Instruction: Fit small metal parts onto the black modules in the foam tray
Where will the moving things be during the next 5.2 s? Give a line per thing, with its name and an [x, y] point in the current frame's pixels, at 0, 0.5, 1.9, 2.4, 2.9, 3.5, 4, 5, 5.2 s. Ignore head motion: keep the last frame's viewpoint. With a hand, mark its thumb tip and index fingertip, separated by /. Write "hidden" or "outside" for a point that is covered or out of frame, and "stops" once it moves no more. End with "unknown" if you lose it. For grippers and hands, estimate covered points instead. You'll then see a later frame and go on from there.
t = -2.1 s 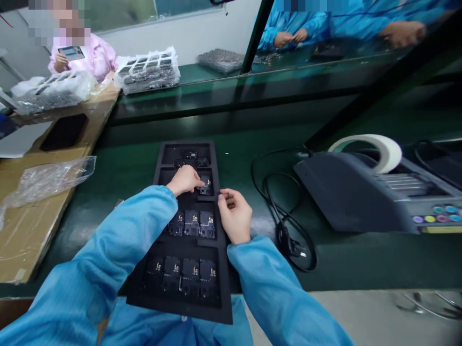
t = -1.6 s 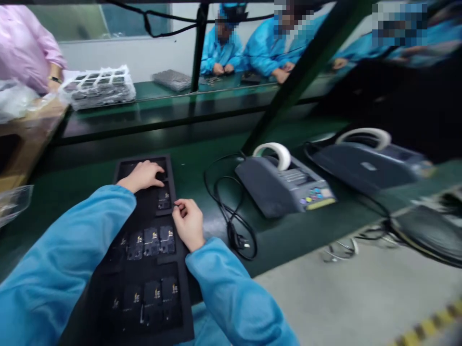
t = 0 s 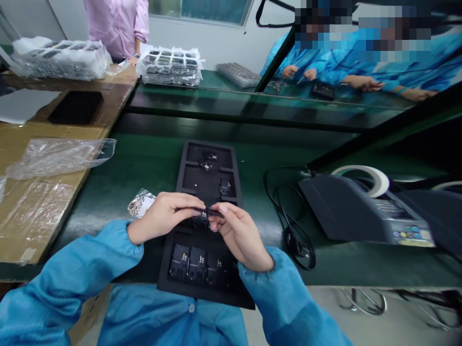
black module with gold contacts: [208, 211] [209, 212] [193, 221] [185, 217] [174, 223] hidden hidden hidden hidden
right hand: [220, 206]/[214, 207] [216, 213]/[220, 203] [197, 222]/[198, 210] [188, 209]/[189, 205] [178, 215]/[179, 209] [160, 210]/[157, 208] [150, 208]/[154, 213] [148, 209]/[149, 212] [148, 208]/[150, 212]

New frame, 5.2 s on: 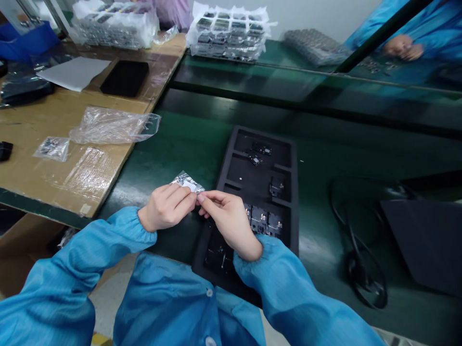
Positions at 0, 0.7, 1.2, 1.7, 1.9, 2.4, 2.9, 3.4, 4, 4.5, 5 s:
tiny metal part: [198, 197] [197, 196] [198, 196] [200, 196] [202, 196] [202, 194] [201, 194] [201, 197] [206, 198] [208, 203] [211, 203]
left hand: [195, 199]/[194, 198] [194, 199]/[194, 198] [194, 199]/[195, 199] [195, 196]/[198, 195] [199, 195]/[200, 195] [198, 194]/[201, 195] [198, 195]/[200, 196] [200, 197]/[201, 197] [202, 199]/[202, 200] [208, 202]/[205, 205] [209, 204]/[209, 207]
right hand: [197, 196]/[196, 199] [198, 196]/[196, 200] [199, 196]/[197, 201] [203, 196]/[198, 200] [204, 197]/[199, 198] [207, 198]/[200, 199] [207, 198]/[200, 201] [209, 199]/[202, 203] [214, 202]/[210, 200] [219, 208]/[212, 207] [218, 207]/[213, 210]

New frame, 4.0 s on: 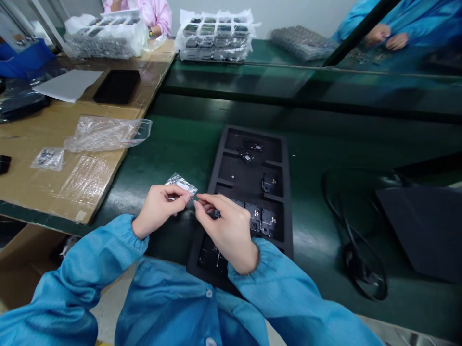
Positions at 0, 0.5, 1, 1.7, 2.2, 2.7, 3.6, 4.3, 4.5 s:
tiny metal part: [193, 197] [194, 202] [197, 202] [200, 202] [209, 199] [214, 201] [217, 214] stops
left hand: [191, 199]/[191, 199] [194, 201]/[193, 204] [196, 203]/[197, 206] [194, 202]/[195, 204] [176, 189]/[179, 192] [176, 185]/[177, 189] [211, 214]/[216, 213] stops
right hand: [201, 201]/[197, 199] [204, 206]/[197, 205] [203, 205]/[199, 208] [208, 205]/[200, 208] [211, 200]/[206, 202] [216, 203]/[212, 206] [218, 218]/[214, 225] [222, 217]/[218, 220] [223, 216]/[220, 221]

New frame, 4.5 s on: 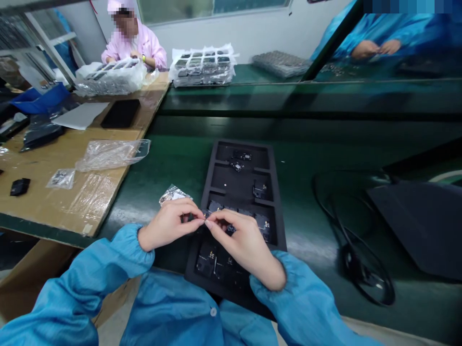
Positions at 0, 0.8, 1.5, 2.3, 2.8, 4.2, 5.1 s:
left hand: [202, 220]/[204, 220] [190, 212]/[188, 212] [188, 219]/[187, 221] [201, 222]/[200, 225] [205, 213]/[207, 216] [211, 212]/[202, 208] [210, 218]/[210, 213]
right hand: [209, 219]/[207, 224] [208, 224]/[212, 219] [206, 219]/[213, 217] [213, 218]/[216, 216] [209, 223]/[209, 213] [216, 219]/[212, 210] [210, 218]/[206, 217]

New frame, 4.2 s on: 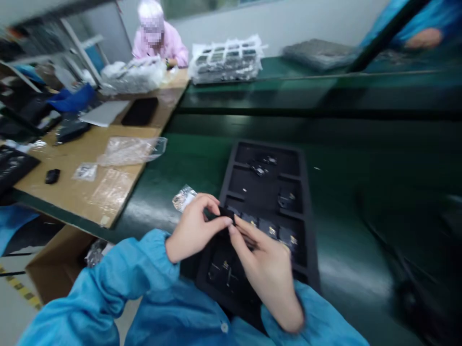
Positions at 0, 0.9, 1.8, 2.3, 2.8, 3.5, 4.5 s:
black module with gold contacts: [224, 217] [223, 224] [228, 233] [227, 232] [229, 231] [229, 232] [236, 245]
left hand: [229, 218]/[219, 213] [227, 226]/[227, 220] [222, 227]/[222, 226] [226, 232]/[223, 228] [226, 234]/[223, 228] [226, 233]/[223, 229] [229, 244]/[226, 242]
right hand: [234, 227]/[230, 216] [228, 226]/[223, 223] [230, 229]/[224, 227] [230, 231]/[225, 228] [230, 231]/[226, 227] [230, 232]/[225, 229] [231, 247]/[226, 239]

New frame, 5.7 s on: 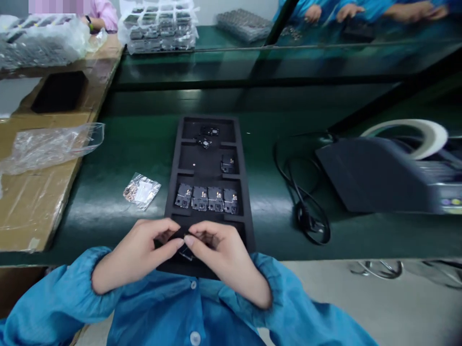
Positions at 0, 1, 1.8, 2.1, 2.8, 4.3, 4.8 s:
black module with gold contacts: [185, 242] [211, 166] hidden hidden [214, 164] stops
black module with gold contacts: [205, 142] [205, 142] [205, 142] [205, 142] [205, 142] [161, 170] [161, 192]
left hand: [182, 240]/[182, 241] [212, 159]/[210, 157] [231, 166]/[236, 160] [231, 169]/[235, 160] [216, 172]/[223, 155] [155, 180]/[170, 153] [160, 209]/[159, 172]
right hand: [187, 236]/[186, 236] [262, 203]/[258, 200] [261, 204]/[254, 202] [261, 205]/[255, 202] [261, 203]/[253, 202] [194, 192]/[190, 193] [165, 189]/[167, 196]

